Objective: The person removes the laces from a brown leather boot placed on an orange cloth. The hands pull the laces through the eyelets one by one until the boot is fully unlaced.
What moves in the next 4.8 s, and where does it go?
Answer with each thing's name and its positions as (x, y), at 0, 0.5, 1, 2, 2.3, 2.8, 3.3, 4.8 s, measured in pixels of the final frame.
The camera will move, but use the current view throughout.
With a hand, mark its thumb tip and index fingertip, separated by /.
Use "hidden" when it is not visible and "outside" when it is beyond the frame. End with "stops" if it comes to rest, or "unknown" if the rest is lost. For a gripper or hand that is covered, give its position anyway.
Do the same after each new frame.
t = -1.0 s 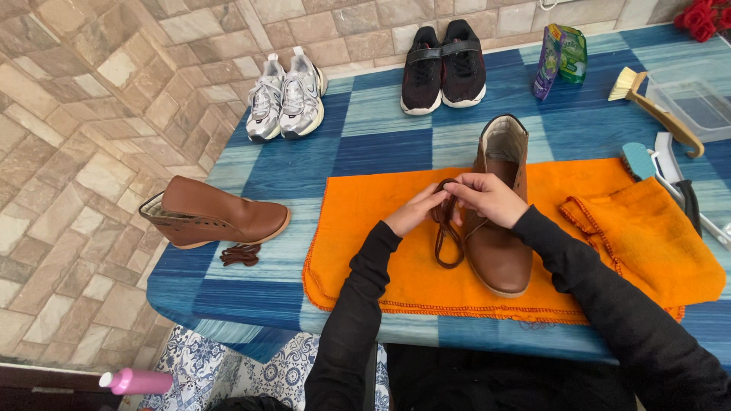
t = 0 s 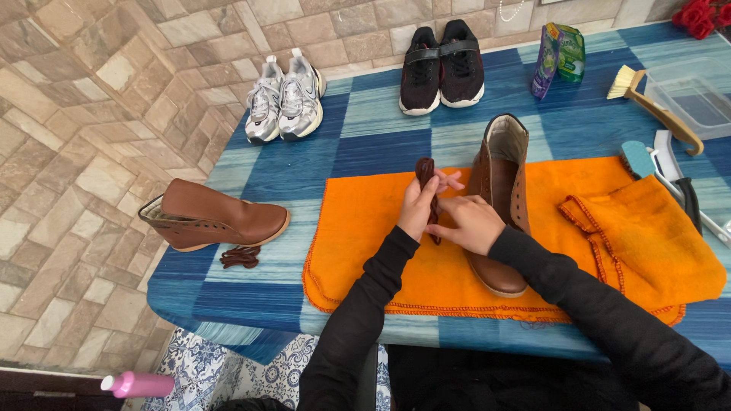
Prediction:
dark brown shoelace: (431, 198) (406, 194) (440, 198) (446, 202) (448, 199) (444, 185) (450, 188) (316, 237)
left hand: (437, 173)/(447, 177) (399, 165)/(410, 178) (439, 179)/(448, 209) (450, 207)/(446, 221) (451, 212)/(449, 224) (447, 195)/(443, 212) (452, 203)/(450, 219) (317, 243)/(309, 247)
right hand: (427, 228)/(442, 219) (434, 220)/(440, 225) (437, 193)/(442, 215) (452, 185)/(451, 192) (457, 178)/(454, 184) (467, 169)/(454, 169) (438, 192)/(443, 203) (318, 223)/(316, 216)

